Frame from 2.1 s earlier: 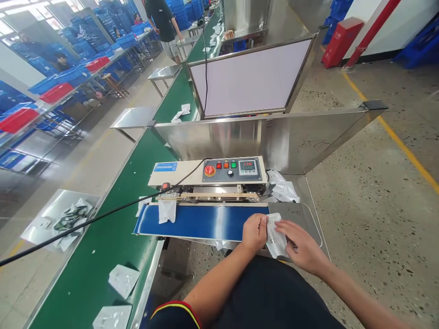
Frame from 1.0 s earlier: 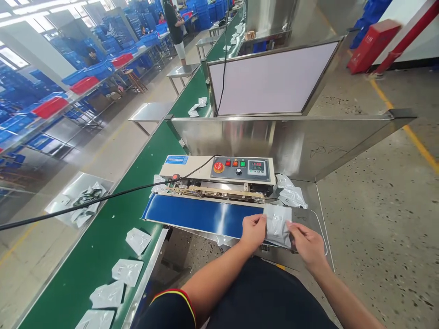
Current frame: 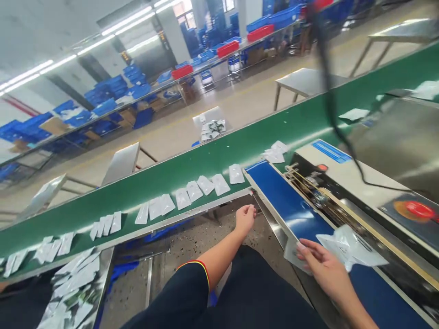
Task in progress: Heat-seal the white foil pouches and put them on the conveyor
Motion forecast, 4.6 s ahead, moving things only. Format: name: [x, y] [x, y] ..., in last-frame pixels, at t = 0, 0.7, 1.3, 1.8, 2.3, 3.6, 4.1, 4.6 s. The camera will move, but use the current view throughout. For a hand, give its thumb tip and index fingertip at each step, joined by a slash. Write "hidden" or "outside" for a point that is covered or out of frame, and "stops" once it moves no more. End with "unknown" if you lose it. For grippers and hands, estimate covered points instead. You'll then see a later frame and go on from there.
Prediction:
bunch of white foil pouches: hidden [242, 170] [239, 187] [234, 187] [223, 193] [264, 224] hidden outside
bunch of white foil pouches: hidden [187, 197] [195, 195] [197, 198] [167, 207] hidden outside outside
left hand: [255, 203]/[256, 209] [204, 195]/[207, 196] [196, 191]/[190, 190] [194, 193]/[197, 190] [170, 202]/[162, 202] unknown
right hand: [298, 246]/[297, 244] [238, 164]/[239, 166] [230, 179]/[236, 180] [223, 182]/[228, 178] [210, 189]/[214, 188] [266, 210]/[267, 210] unknown

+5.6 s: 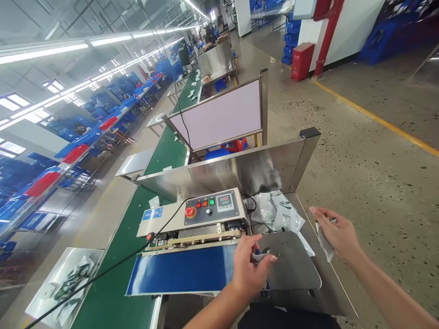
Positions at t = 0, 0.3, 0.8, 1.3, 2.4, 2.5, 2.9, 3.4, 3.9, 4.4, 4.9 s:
white foil pouch: [259, 259] [251, 272] [254, 282] [248, 260] [173, 269] [173, 269] [173, 269] [173, 269] [173, 269] hidden hidden
white foil pouch: [325, 240] outside outside [244, 310] [208, 302] [223, 286] [209, 270] [111, 280] stops
white foil pouch: hidden hidden hidden hidden hidden hidden hidden [284, 217] [269, 253] [259, 251] [217, 254]
left hand: [273, 253]/[263, 236] [250, 258]/[252, 241] [259, 260]/[266, 262] [247, 237]/[251, 244] [247, 249]/[256, 264] unknown
right hand: [307, 211]/[307, 216] [264, 267]/[266, 268] [273, 262]/[281, 263] [266, 240]/[274, 245] [270, 253]/[272, 256] [273, 248]/[276, 253] [264, 230]/[268, 235] [281, 221]/[291, 231] [275, 258]/[279, 259] [263, 247]/[268, 257] [291, 208]/[297, 212]

